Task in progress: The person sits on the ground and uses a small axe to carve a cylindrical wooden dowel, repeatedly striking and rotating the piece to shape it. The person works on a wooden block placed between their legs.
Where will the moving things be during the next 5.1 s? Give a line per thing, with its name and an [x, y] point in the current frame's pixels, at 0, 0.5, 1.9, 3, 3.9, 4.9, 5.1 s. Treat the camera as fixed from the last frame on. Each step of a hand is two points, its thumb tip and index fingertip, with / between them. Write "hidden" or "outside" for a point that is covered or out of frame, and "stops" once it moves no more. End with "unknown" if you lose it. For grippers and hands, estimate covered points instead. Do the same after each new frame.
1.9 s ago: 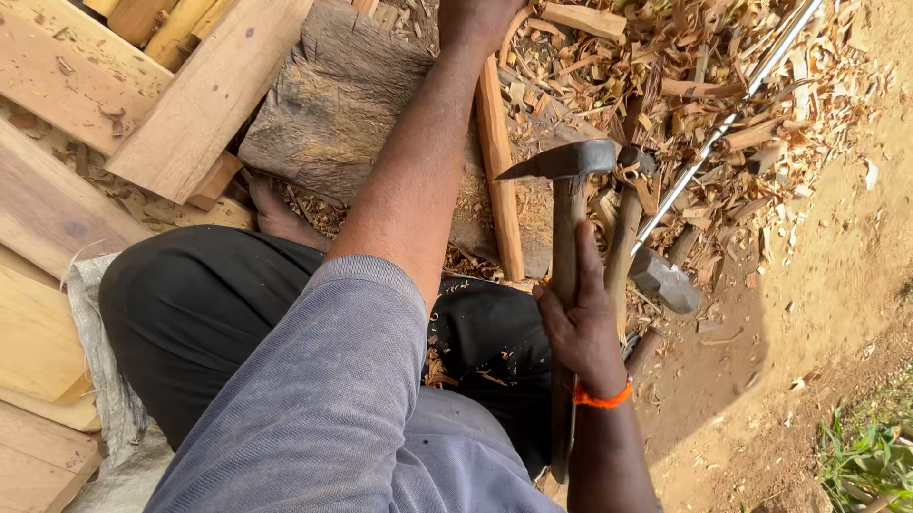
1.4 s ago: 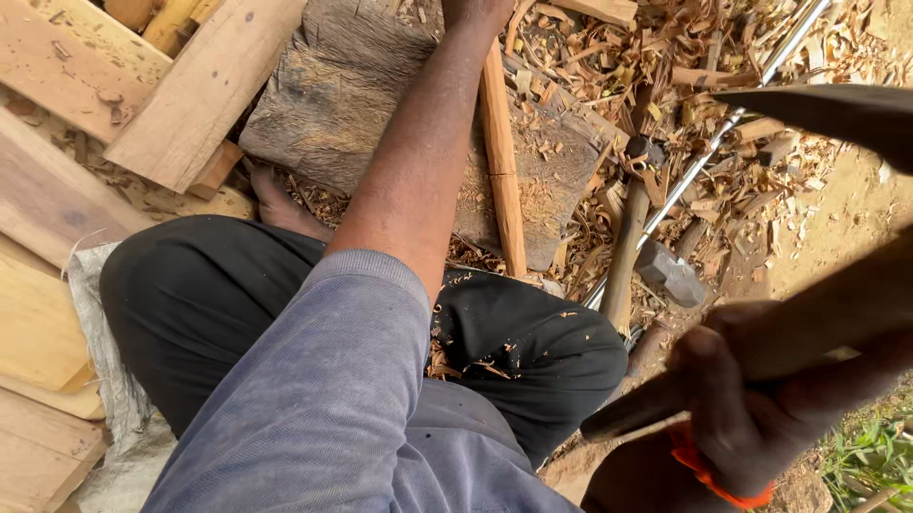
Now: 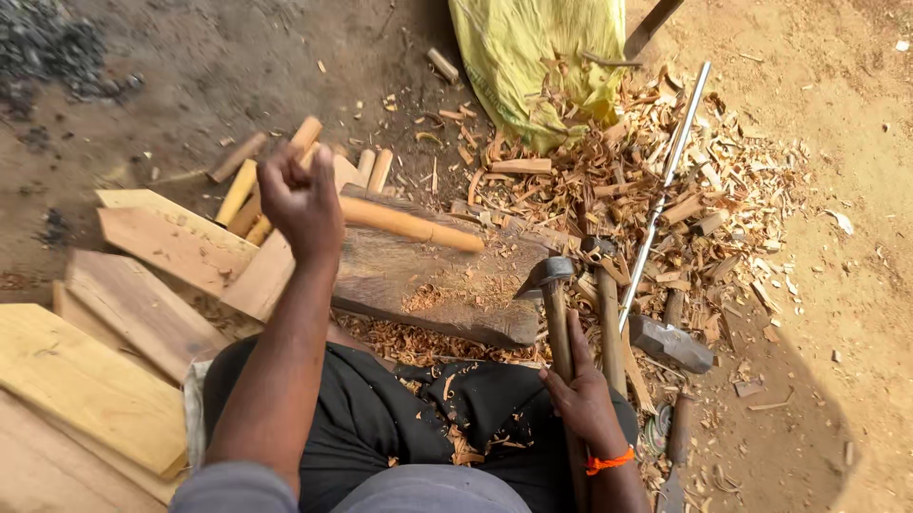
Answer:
cylindrical wooden dowel: [397, 221] [441, 319] [468, 292] [451, 277] [459, 284] [460, 277] [457, 285]
small axe (adze) with wooden handle: [559, 342] [579, 365] [574, 360] [577, 277] [579, 288] [639, 290] [492, 313]
left hand: [322, 156]/[303, 158] [417, 381]/[400, 355] [485, 346]/[476, 337] [471, 328]/[484, 336] [482, 321]/[487, 342] stops
right hand: [544, 369]/[578, 302] [561, 389]/[604, 331] [555, 407]/[592, 344] [551, 368]/[610, 303] [554, 366]/[605, 299] [568, 336]/[633, 268] [480, 352]/[501, 283]

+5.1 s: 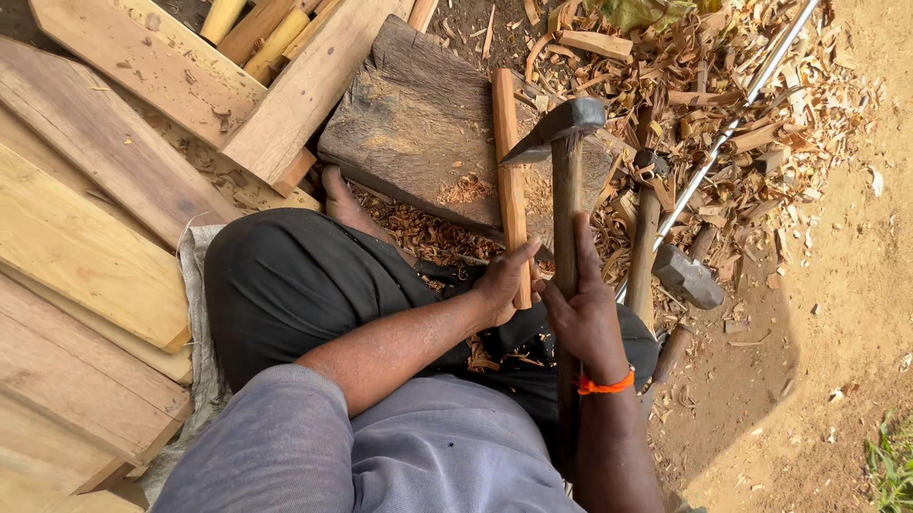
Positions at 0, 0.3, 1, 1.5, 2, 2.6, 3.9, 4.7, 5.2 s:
small axe (adze) with wooden handle: [568, 235] [681, 215] [647, 228] [568, 237] [849, 362] [812, 245] [576, 235] [568, 236] [843, 259]
left hand: [538, 232]/[536, 255] [540, 235]/[536, 252] [531, 227]/[532, 255] [529, 233]/[535, 253] [521, 227]/[534, 255] [510, 223]/[531, 253] [515, 226]/[530, 255] [545, 237]/[536, 247] [544, 238]/[542, 253]
right hand: [542, 276]/[589, 203] [623, 287]/[714, 219] [612, 295]/[687, 222] [548, 282]/[590, 209] [757, 309]/[791, 311] [687, 315]/[789, 265] [550, 279]/[595, 206] [554, 272]/[603, 188] [709, 315]/[813, 272]

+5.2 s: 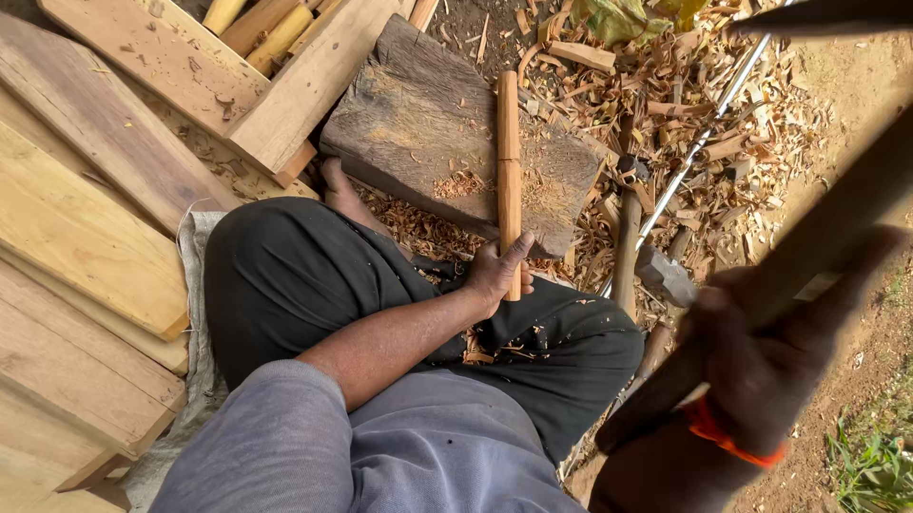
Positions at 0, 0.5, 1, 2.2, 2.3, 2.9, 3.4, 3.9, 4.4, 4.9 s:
cylindrical wooden dowel: [509, 185] [507, 177] [506, 183] [335, 88] [331, 51] [354, 76] [363, 81] [374, 73] [377, 63] [371, 62]
small axe (adze) with wooden handle: [806, 249] [558, 219] [852, 310] [587, 272] [568, 254] [480, 159] [517, 49] [687, 115] [517, 47] [457, 121]
left hand: [529, 240]/[525, 256] [521, 230]/[519, 249] [516, 225]/[521, 252] outside outside outside outside outside outside outside
right hand: [690, 304]/[780, 262] [531, 273]/[573, 201] [728, 300]/[865, 265] [562, 304]/[601, 234] [549, 295]/[585, 222] [474, 193]/[477, 107] [468, 127]/[483, 21] [534, 128]/[569, 19] [493, 147]/[513, 34] [450, 147]/[449, 51]

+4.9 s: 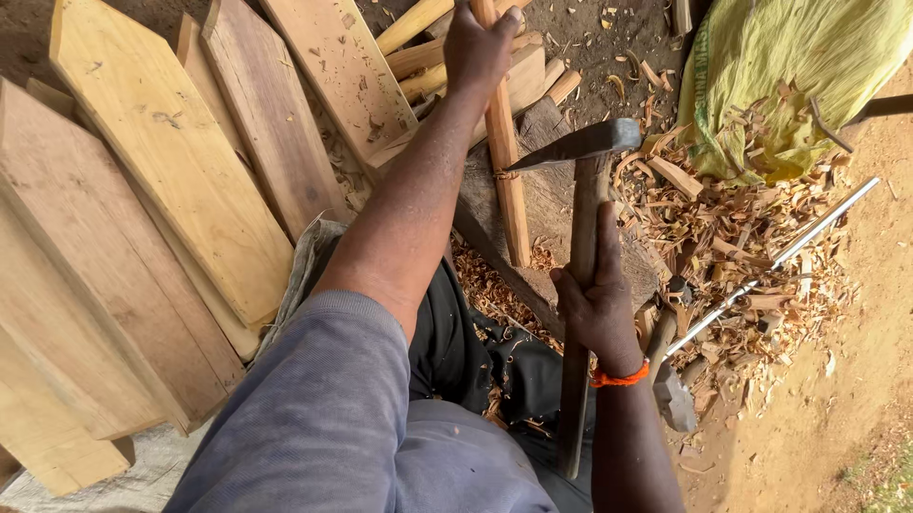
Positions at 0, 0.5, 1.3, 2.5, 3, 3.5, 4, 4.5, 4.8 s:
small axe (adze) with wooden handle: [583, 256] [852, 411] [856, 408] [580, 245] [728, 255] [817, 403] [560, 251] [831, 391] [576, 241]
left hand: [515, 6]/outside [525, 23]/[506, 22] [518, 22]/[491, 11] [523, 29]/[473, 9] [513, 32]/[483, 14] [519, 24]/[481, 6] [506, 15]/[478, 19] [513, 18]/[493, 23] [511, 8]/[484, 9]
right hand: [562, 271]/[611, 199] [703, 324]/[814, 256] [712, 346]/[806, 283] [566, 287]/[616, 207] [586, 298]/[642, 229] [710, 348]/[829, 275] [537, 285]/[579, 211] [688, 318]/[785, 248] [550, 275]/[604, 204]

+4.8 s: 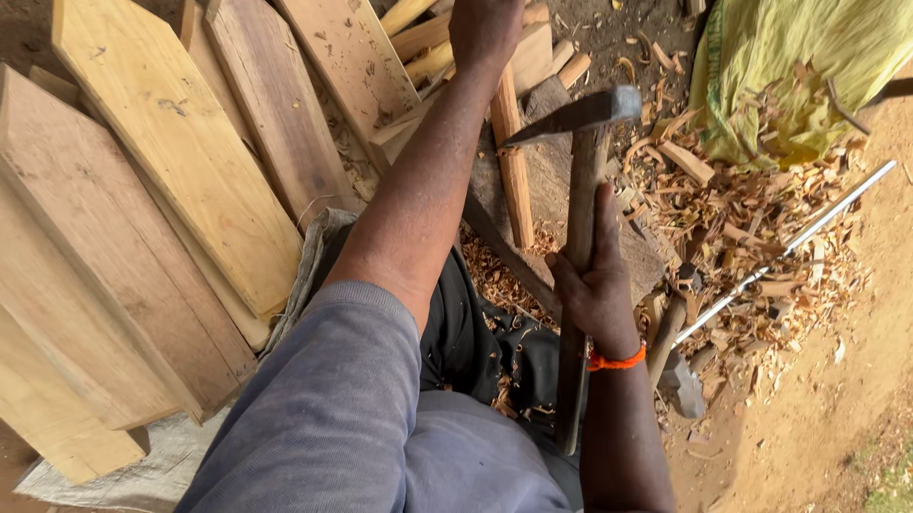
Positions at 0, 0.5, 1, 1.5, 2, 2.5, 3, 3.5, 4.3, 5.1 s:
cylindrical wooden dowel: [506, 117] [512, 120] [506, 117] [496, 119] [699, 230] [580, 296] [575, 303] [574, 308] [573, 298] [572, 284]
small axe (adze) with wooden handle: [581, 228] [845, 393] [718, 229] [586, 248] [651, 414] [636, 387] [697, 423] [651, 396] [681, 403] [841, 490]
left hand: outside [535, 3]/outside outside [522, 5]/[507, 4] [692, 247]/[680, 231] [522, 390]/[547, 388] [548, 401]/[547, 398] [555, 402]/[551, 399] [562, 387]/[550, 381] [543, 372]/[537, 373]
right hand: [554, 262]/[609, 191] [659, 305]/[756, 233] [632, 303]/[724, 219] [567, 274]/[628, 195] [618, 418]/[682, 377] [600, 407]/[658, 368] [639, 460]/[732, 435] [613, 415]/[692, 378] [636, 437]/[722, 399] [717, 479]/[854, 498]

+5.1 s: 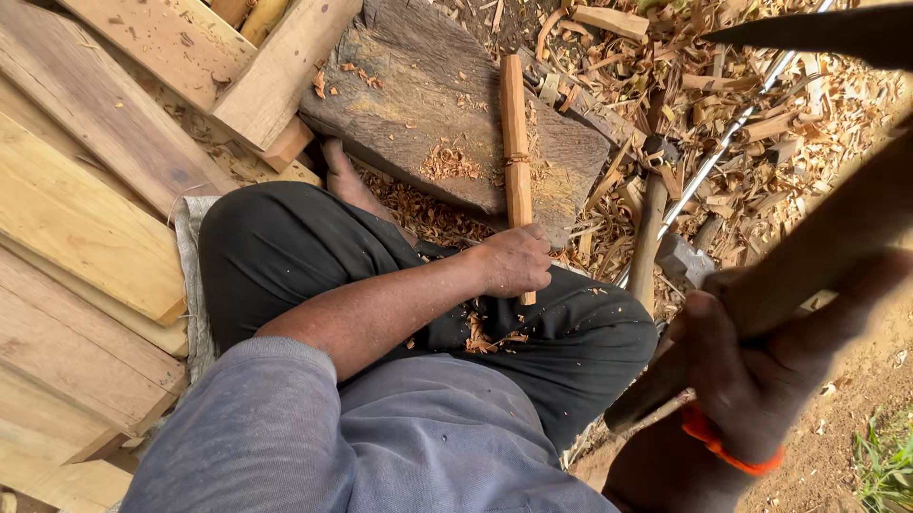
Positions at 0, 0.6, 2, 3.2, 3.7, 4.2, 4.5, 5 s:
small axe (adze) with wooden handle: [806, 256] [814, 270] [581, 224] [611, 231] [569, 238] [820, 246] [639, 221] [580, 241]
left hand: [527, 278]/[519, 281] [539, 276]/[531, 278] [528, 275]/[516, 281] [544, 267]/[530, 274] [553, 274]/[557, 269] [539, 277]/[528, 279] [543, 274]/[530, 276] [544, 273]/[532, 274]
right hand: [676, 304]/[821, 260] [687, 293]/[814, 245] [574, 271]/[635, 194] [584, 281]/[639, 208] [554, 271]/[587, 195] [687, 295]/[847, 239] [611, 280]/[680, 211] [558, 272]/[597, 199]

